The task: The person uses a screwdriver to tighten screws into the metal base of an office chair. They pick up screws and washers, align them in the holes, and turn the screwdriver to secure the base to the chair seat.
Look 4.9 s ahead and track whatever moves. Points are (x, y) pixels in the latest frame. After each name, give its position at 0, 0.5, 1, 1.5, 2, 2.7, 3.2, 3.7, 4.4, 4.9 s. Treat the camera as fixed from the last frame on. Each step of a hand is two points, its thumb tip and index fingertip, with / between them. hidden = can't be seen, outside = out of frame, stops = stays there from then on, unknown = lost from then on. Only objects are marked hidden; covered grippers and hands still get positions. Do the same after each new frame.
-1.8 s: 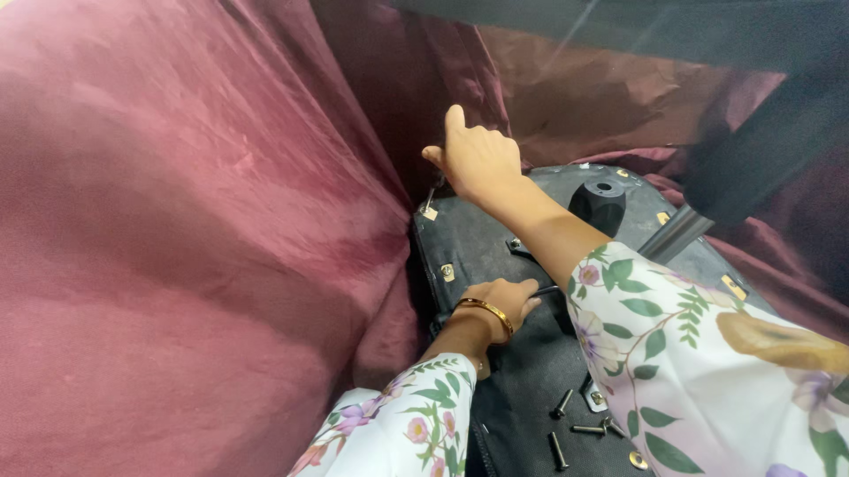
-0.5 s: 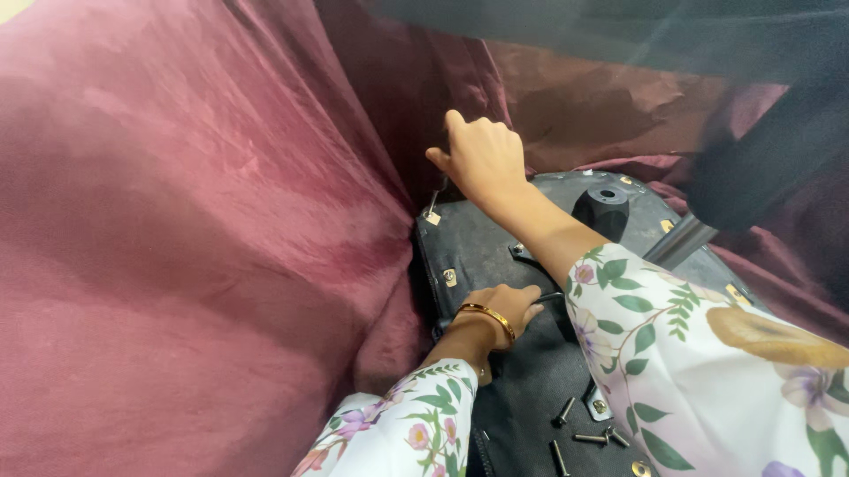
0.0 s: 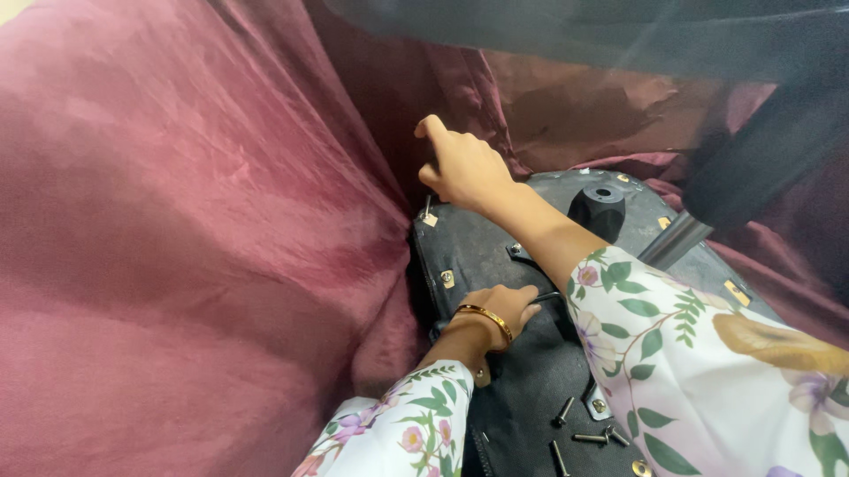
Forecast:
right hand: (430, 170)/(425, 133) (427, 160)/(450, 142) (429, 149)/(456, 131) (426, 159)/(453, 132) (428, 160)/(430, 132) (416, 152)/(423, 138) (413, 151)/(427, 122) (419, 146)/(435, 120) (428, 138)/(465, 113) (436, 146)/(437, 124)

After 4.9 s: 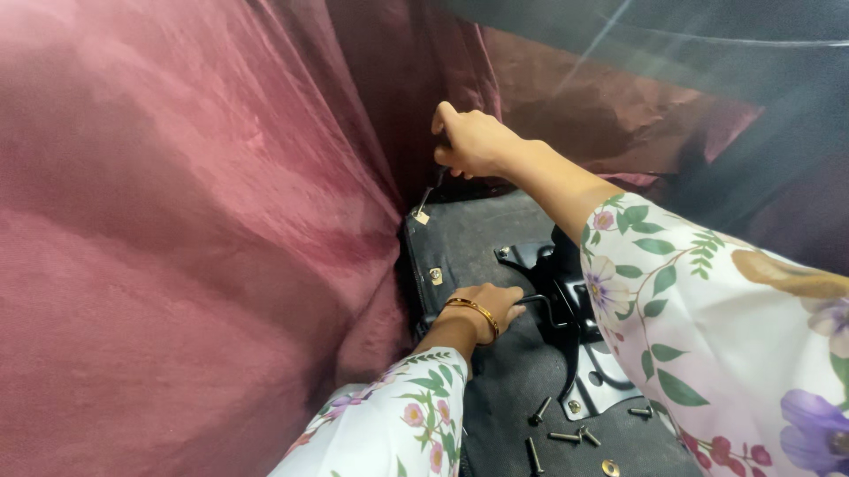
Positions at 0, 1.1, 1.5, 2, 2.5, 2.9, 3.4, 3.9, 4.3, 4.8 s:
black-handled screwdriver: (440, 172) (518, 228) (650, 342) (643, 351) (626, 423) (597, 418) (597, 408) (651, 401) (657, 363) (525, 186)
left hand: (521, 309)/(512, 304) (519, 307)/(515, 302) (518, 315)/(510, 306) (527, 265)/(517, 278) (505, 244)/(494, 239) (516, 251)/(508, 242) (517, 233)/(510, 220) (551, 186)/(540, 172) (639, 403)/(710, 372) (550, 163)/(530, 111)
right hand: (443, 154)/(446, 133) (549, 203)/(562, 221) (728, 363)/(707, 370) (717, 379)/(702, 376) (691, 459)/(681, 445) (627, 451)/(637, 443) (632, 434)/(638, 431) (693, 436)/(688, 432) (661, 375)/(684, 353) (562, 418)/(592, 374)

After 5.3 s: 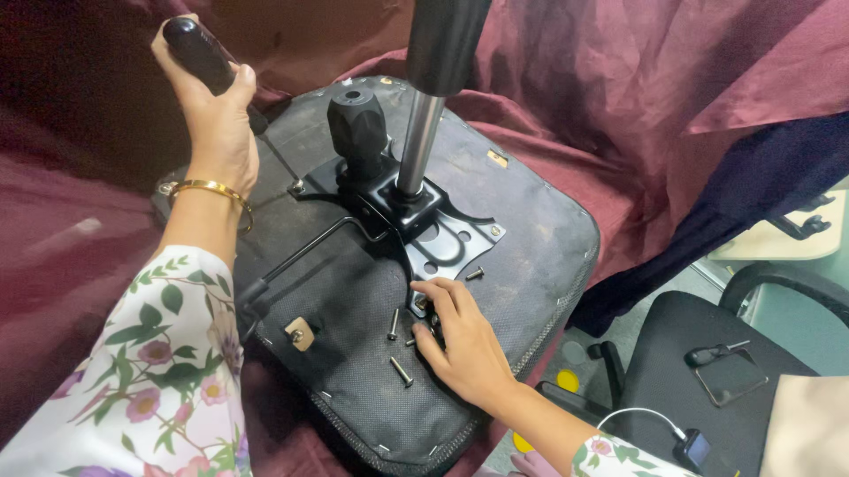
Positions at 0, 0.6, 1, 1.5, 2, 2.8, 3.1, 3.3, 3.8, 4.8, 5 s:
black-handled screwdriver: (244, 109) (259, 104) (241, 104) (275, 94) (287, 74) (274, 94) (273, 90) (270, 95) (191, 127) (207, 217) (196, 224)
left hand: (255, 80)/(186, 30) (234, 6)/(240, 42) (207, 11)/(224, 59) (290, 9)/(292, 63) (307, 31)/(276, 48) (296, 22)/(285, 39) outside/(251, 36) (258, 2)/(231, 22) (84, 26)/(121, 64) (101, 244)/(119, 234) (82, 245)/(105, 231)
right hand: (418, 329)/(417, 286) (421, 328)/(418, 297) (420, 329)/(417, 299) (421, 329)/(419, 298) (422, 326)/(418, 296) (425, 325)/(423, 297) (426, 325)/(423, 297) stops

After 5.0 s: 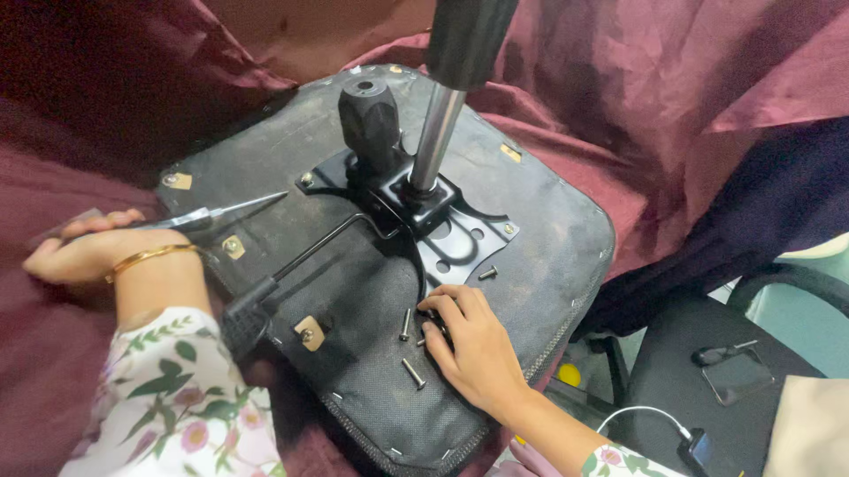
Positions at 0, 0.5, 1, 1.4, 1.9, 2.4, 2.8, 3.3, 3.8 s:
black-handled screwdriver: (179, 223) (178, 220) (196, 211) (202, 196) (212, 134) (220, 119) (224, 118) (251, 101) (228, 94)
left hand: (54, 246)/(80, 231) (34, 240)/(65, 225) (80, 228)/(113, 219) (75, 201)/(103, 204) (97, 50)/(136, 80) (111, 20)/(147, 54) (122, 19)/(157, 51) outside/(229, 32) outside/(173, 11)

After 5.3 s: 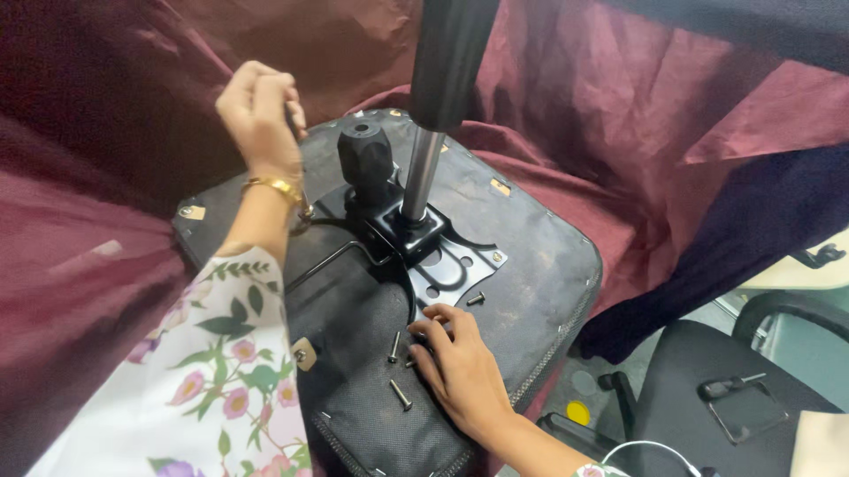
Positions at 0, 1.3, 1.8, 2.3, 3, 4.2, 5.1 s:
black-handled screwdriver: (289, 130) (370, 347) (501, 307) (530, 295) (517, 266) (511, 245) (498, 212)
office chair seat with metal base: (407, 244) (407, 244) (437, 234) (430, 239) (426, 234) (429, 229) (427, 238)
left hand: (279, 75)/(284, 91) (257, 337)/(295, 341) (434, 298)/(458, 296) (480, 343)/(427, 320) (503, 325)/(456, 300) (507, 310)/(468, 275) (539, 261)/(541, 238)
right hand: (413, 354)/(415, 330) (490, 352)/(492, 282) (526, 309)/(513, 291) (558, 290)/(545, 281) (551, 264)/(541, 258) (542, 243)/(537, 242) (529, 215)/(524, 217)

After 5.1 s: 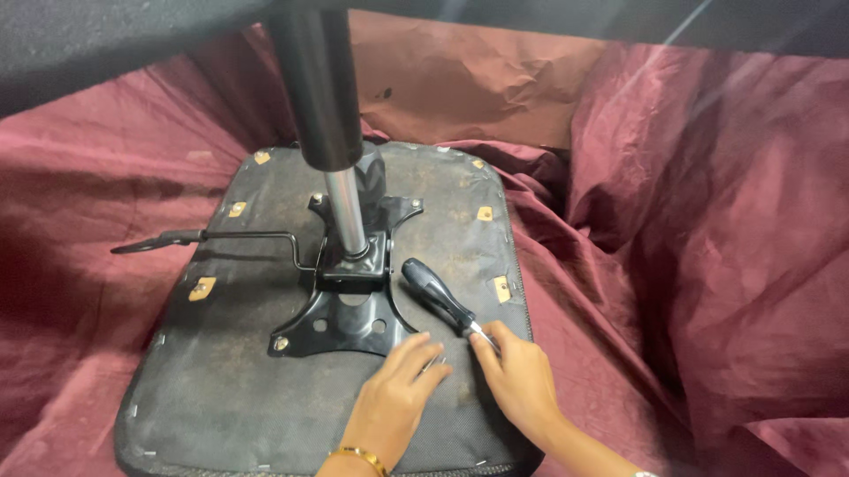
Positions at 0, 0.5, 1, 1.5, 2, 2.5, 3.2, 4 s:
black-handled screwdriver: (451, 311) (449, 309) (448, 311) (445, 316) (448, 317) (476, 289) (494, 286) (487, 291)
office chair seat with metal base: (353, 278) (361, 277) (361, 275) (366, 275) (373, 275) (370, 274) (383, 274) (383, 274)
long metal screw: (429, 361) (429, 361) (429, 361) (429, 361) (429, 361) (429, 361) (442, 352) (465, 311)
long metal screw: (364, 380) (364, 380) (364, 380) (364, 380) (364, 380) (364, 380) (395, 358) (429, 336)
long metal screw: (386, 413) (386, 413) (386, 413) (386, 413) (386, 413) (386, 413) (427, 384) (468, 355)
long metal screw: (372, 392) (372, 392) (372, 392) (372, 392) (372, 392) (372, 392) (405, 366) (440, 340)
left hand: (425, 385)/(445, 366) (391, 147)/(369, 140) (368, 118)/(354, 145) (376, 123)/(378, 94) (391, 114)/(375, 98) (378, 172)/(307, 133) (450, 403)/(434, 356) (452, 315)/(455, 290)
right hand: (477, 339)/(481, 339) (478, 339)/(482, 331) (479, 337)/(483, 331) (477, 343)/(480, 335) (480, 344)/(485, 333) (498, 327)/(493, 333) (496, 338)/(511, 342) (507, 328)/(507, 339)

